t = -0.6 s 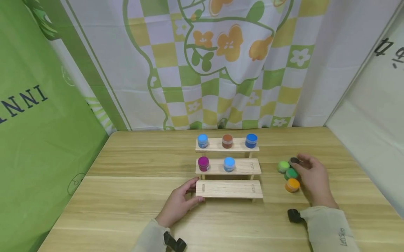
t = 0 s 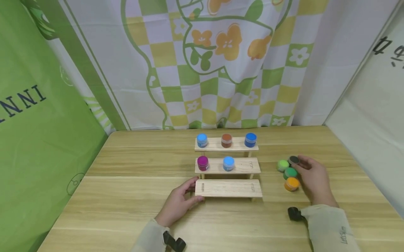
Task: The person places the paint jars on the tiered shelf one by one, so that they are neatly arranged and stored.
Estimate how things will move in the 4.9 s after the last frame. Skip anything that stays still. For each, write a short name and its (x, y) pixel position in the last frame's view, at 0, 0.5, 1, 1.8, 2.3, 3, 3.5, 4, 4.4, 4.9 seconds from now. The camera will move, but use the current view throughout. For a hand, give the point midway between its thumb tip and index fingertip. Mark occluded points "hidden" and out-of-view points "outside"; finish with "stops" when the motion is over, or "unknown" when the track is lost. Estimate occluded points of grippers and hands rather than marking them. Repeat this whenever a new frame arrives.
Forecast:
black paint jar: (294, 162) (294, 161) (293, 161) (294, 158) (288, 157) (276, 157) (268, 159) (261, 161) (257, 162) (254, 161)
right hand: (296, 158) (295, 159) (296, 159) (296, 156) (291, 154) (279, 154) (271, 157) (264, 159) (261, 160) (258, 160)

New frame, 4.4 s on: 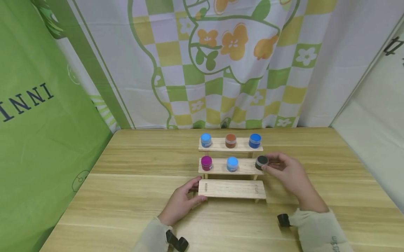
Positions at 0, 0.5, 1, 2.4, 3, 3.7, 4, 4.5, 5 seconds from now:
right hand: (265, 161) (262, 161) (264, 160) (279, 155) (284, 156) (285, 161) stops

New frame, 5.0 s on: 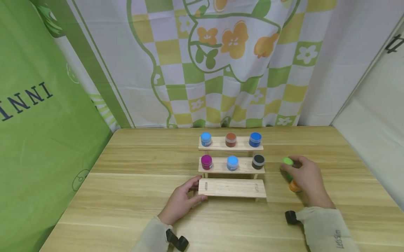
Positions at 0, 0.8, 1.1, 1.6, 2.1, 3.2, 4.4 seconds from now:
lime green paint jar: (287, 163) (285, 157) (284, 155) (278, 156) (262, 161) (228, 181) (215, 186)
right hand: (286, 159) (284, 153) (283, 151) (276, 153) (261, 160) (227, 179) (216, 185)

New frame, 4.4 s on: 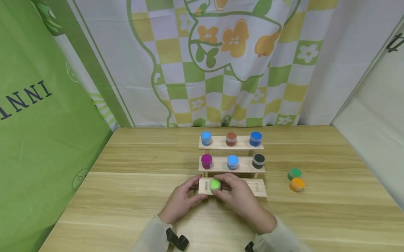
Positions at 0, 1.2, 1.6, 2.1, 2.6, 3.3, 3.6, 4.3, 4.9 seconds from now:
right hand: (216, 184) (212, 183) (212, 183) (216, 185) (228, 187) (242, 188) (247, 188) (265, 183) (278, 179)

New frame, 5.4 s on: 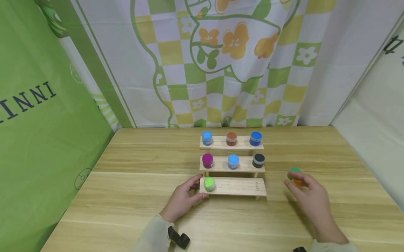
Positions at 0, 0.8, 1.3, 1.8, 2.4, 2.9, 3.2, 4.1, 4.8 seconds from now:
orange paint jar: (297, 183) (297, 183) (298, 183) (297, 182) (288, 180) (272, 182) (263, 183) (248, 184) (242, 183)
right hand: (288, 175) (296, 176) (296, 179) (296, 178) (286, 176) (271, 178) (262, 179) (249, 177) (242, 177)

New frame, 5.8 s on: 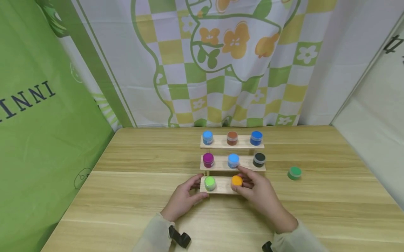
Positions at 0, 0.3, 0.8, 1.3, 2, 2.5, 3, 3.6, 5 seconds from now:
dark green paint jar: (295, 173) (295, 173) (295, 173) (295, 173) (295, 173) (295, 173) (295, 173) (295, 173) (284, 173)
right hand: (237, 176) (236, 176) (236, 176) (236, 176) (238, 178) (256, 177) (276, 172) (287, 167) (284, 166)

